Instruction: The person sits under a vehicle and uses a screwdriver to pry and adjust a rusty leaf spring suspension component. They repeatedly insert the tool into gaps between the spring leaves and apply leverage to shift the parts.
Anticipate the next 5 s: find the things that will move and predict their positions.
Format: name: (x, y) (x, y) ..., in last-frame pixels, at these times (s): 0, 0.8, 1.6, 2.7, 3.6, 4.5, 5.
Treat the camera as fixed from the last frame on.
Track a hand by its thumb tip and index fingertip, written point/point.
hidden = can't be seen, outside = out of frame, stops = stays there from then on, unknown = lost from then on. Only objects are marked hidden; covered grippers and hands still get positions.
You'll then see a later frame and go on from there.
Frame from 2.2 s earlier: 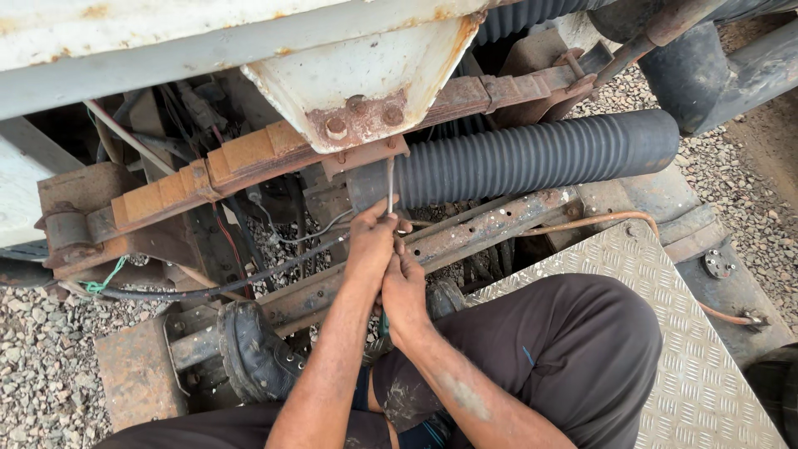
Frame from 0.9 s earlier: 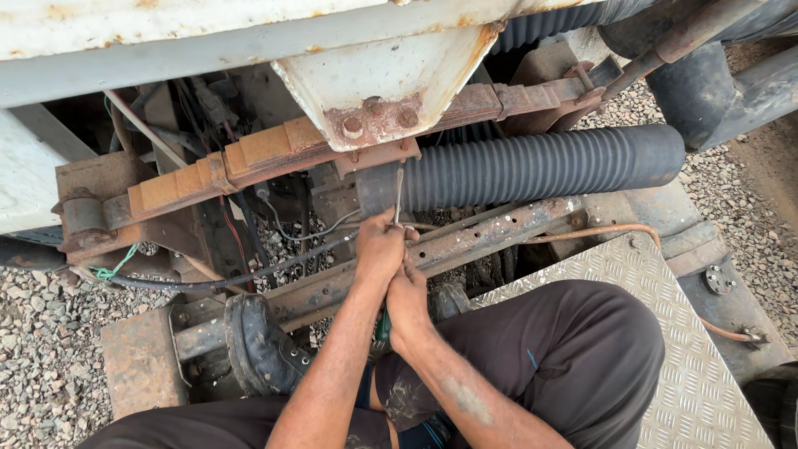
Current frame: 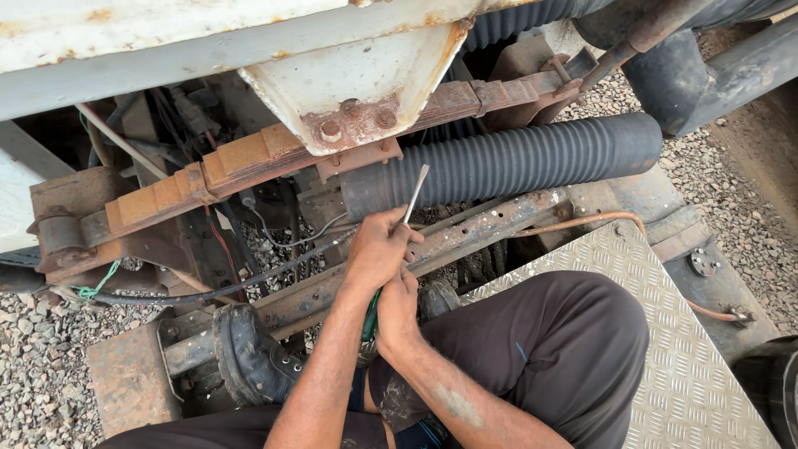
green-handled flathead screwdriver: (395, 249) (346, 258) (368, 210) (344, 200) (318, 197) (336, 190) (333, 194)
left hand: (406, 226)/(410, 207) (338, 198)/(348, 205) (310, 177)/(326, 194) (290, 176)/(310, 184) (267, 179)/(286, 182) (297, 174)/(319, 178) (289, 177)/(311, 180)
right hand: (393, 263)/(374, 262) (353, 275)/(332, 290) (394, 235)/(394, 212) (399, 214)/(398, 205) (379, 215)/(377, 204) (405, 202)/(401, 198) (401, 201)/(399, 203)

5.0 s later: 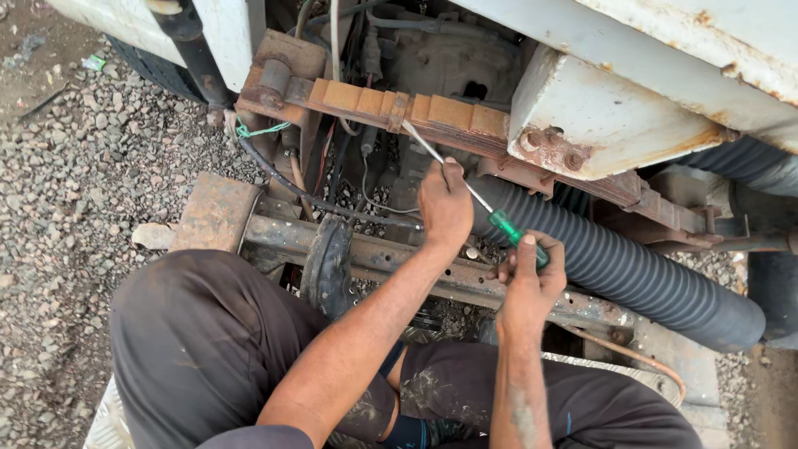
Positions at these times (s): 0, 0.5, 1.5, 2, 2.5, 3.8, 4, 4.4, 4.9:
green-handled flathead screwdriver: (476, 196) (481, 207) (466, 203) (481, 218) (487, 234) (411, 226) (433, 225) (435, 218) (485, 250)
left hand: (453, 160)/(463, 173) (459, 166)/(468, 185) (444, 163)/(458, 189) (474, 179)/(477, 207) (489, 195)/(481, 216) (414, 182)/(420, 207) (432, 184)/(441, 206) (441, 182)/(443, 192) (491, 222)/(487, 208)
right hand: (528, 240)/(525, 239) (534, 248)/(527, 250) (492, 241)/(498, 234) (501, 251)/(508, 253) (498, 275)/(508, 277) (405, 266)/(419, 231) (433, 271)/(441, 236) (443, 262)/(446, 231) (494, 279)/(492, 252)

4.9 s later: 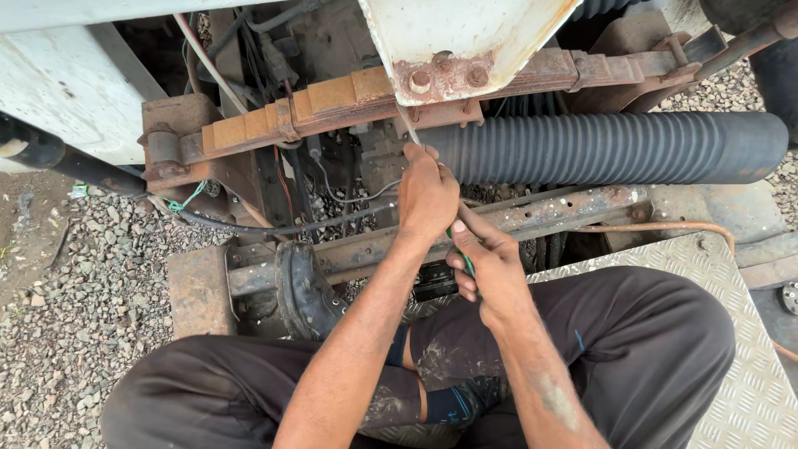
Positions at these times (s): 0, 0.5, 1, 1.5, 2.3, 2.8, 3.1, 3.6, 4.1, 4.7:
green-handled flathead screwdriver: (439, 200) (413, 205) (412, 205) (400, 208) (389, 202) (308, 213) (375, 209) (399, 209) (395, 209) (360, 212)
left hand: (437, 168)/(428, 156) (422, 176)/(423, 169) (421, 176)/(425, 166) (413, 174)/(421, 166) (410, 181)/(412, 181) (330, 195)/(333, 201) (388, 192)/(395, 189) (403, 186)/(412, 163) (400, 181)/(409, 159) (360, 188)/(365, 172)
right hand: (450, 225)/(443, 199) (419, 241)/(413, 214) (412, 237)/(409, 209) (396, 234)/(395, 203) (371, 232)/(378, 200) (299, 268)/(294, 238) (370, 255)/(376, 220) (390, 242)/(401, 207) (386, 241)/(395, 207) (354, 252)/(352, 220)

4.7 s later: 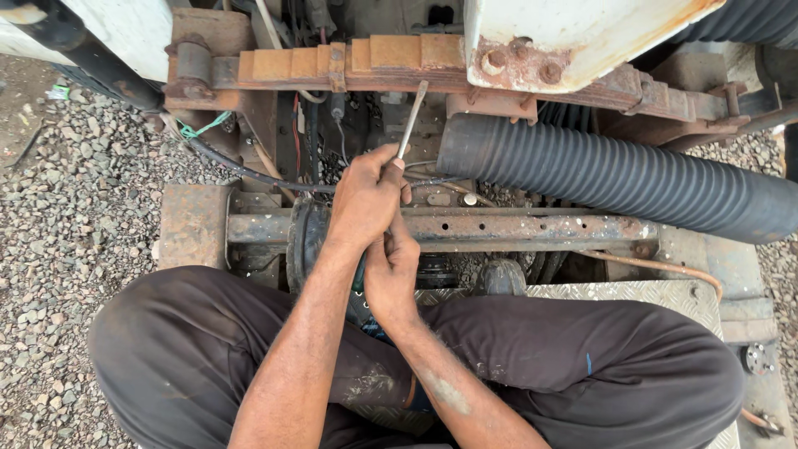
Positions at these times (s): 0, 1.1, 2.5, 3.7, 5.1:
green-handled flathead screwdriver: (389, 187) (412, 197) (372, 186) (415, 199) (350, 188)
left hand: (397, 162)/(403, 148) (422, 184)/(429, 155) (379, 169)/(382, 144) (423, 187)/(434, 164) (353, 166)/(356, 146)
right hand: (373, 227)/(378, 194) (401, 234)/(412, 203) (350, 225)/(353, 198) (395, 232)/(401, 206) (327, 226)/(326, 202)

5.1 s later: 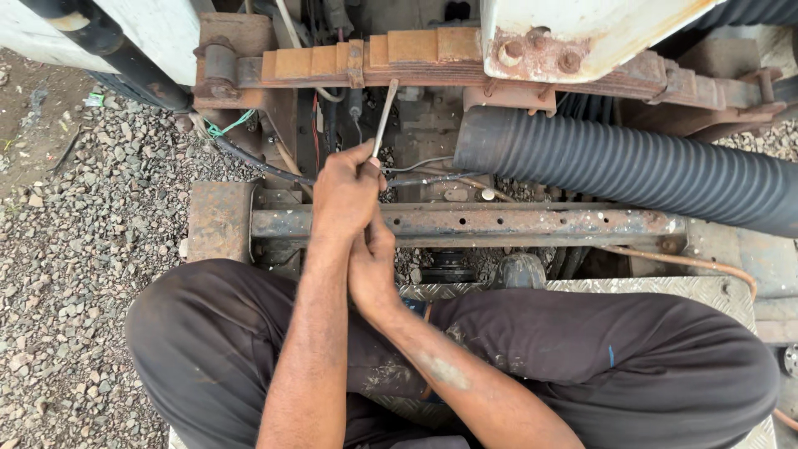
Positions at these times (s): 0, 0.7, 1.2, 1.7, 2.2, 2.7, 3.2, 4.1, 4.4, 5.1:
green-handled flathead screwdriver: (368, 182) (384, 189) (435, 184) (387, 190) (382, 191) (441, 179) (435, 175) (408, 183) (443, 179) (358, 177)
left hand: (371, 160)/(374, 141) (388, 172)/(397, 149) (445, 163)/(451, 148) (395, 160)/(401, 145) (388, 168)/(397, 150) (449, 163)/(459, 140) (447, 154)/(452, 132) (417, 167)/(426, 139) (451, 167)/(457, 135) (364, 155)/(377, 142)
right hand: (346, 219)/(345, 196) (364, 228)/(376, 194) (407, 216)/(417, 188) (370, 219)/(377, 184) (367, 228)/(381, 190) (410, 214)/(421, 187) (411, 210)/(424, 178) (382, 231)/(395, 197) (419, 213)/(430, 184) (343, 224)/(344, 186)

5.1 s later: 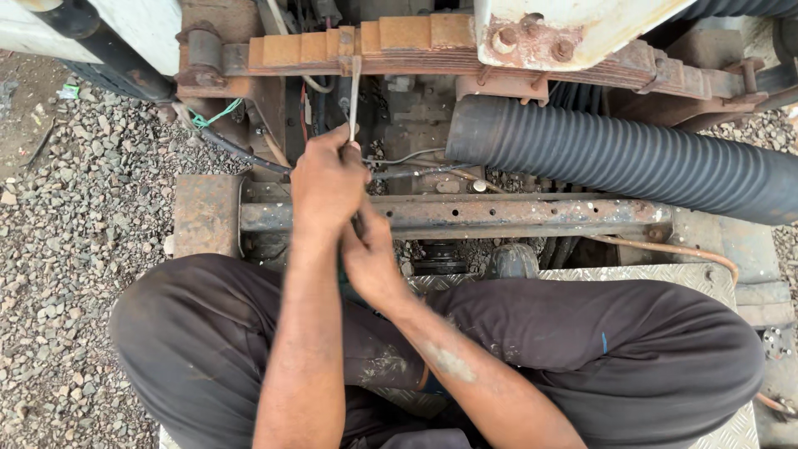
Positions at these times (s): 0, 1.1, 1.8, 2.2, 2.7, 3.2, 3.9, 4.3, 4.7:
green-handled flathead screwdriver: (350, 168) (412, 169) (414, 173) (425, 152) (429, 158) (466, 162) (527, 106) (515, 109) (517, 111)
left hand: (356, 146)/(369, 132) (418, 150)/(424, 126) (416, 141)/(420, 117) (425, 120)/(425, 94) (433, 118)/(450, 130) (450, 127)/(469, 133) (498, 91)/(517, 96) (492, 96)/(509, 99) (495, 94)/(517, 108)
right hand: (336, 216)/(336, 177) (388, 206)/(393, 172) (415, 203)/(421, 164) (424, 180)/(433, 143) (432, 189)/(432, 150) (477, 202)/(478, 198) (549, 127)/(564, 135) (531, 130)/(543, 134) (537, 131)/(555, 143)

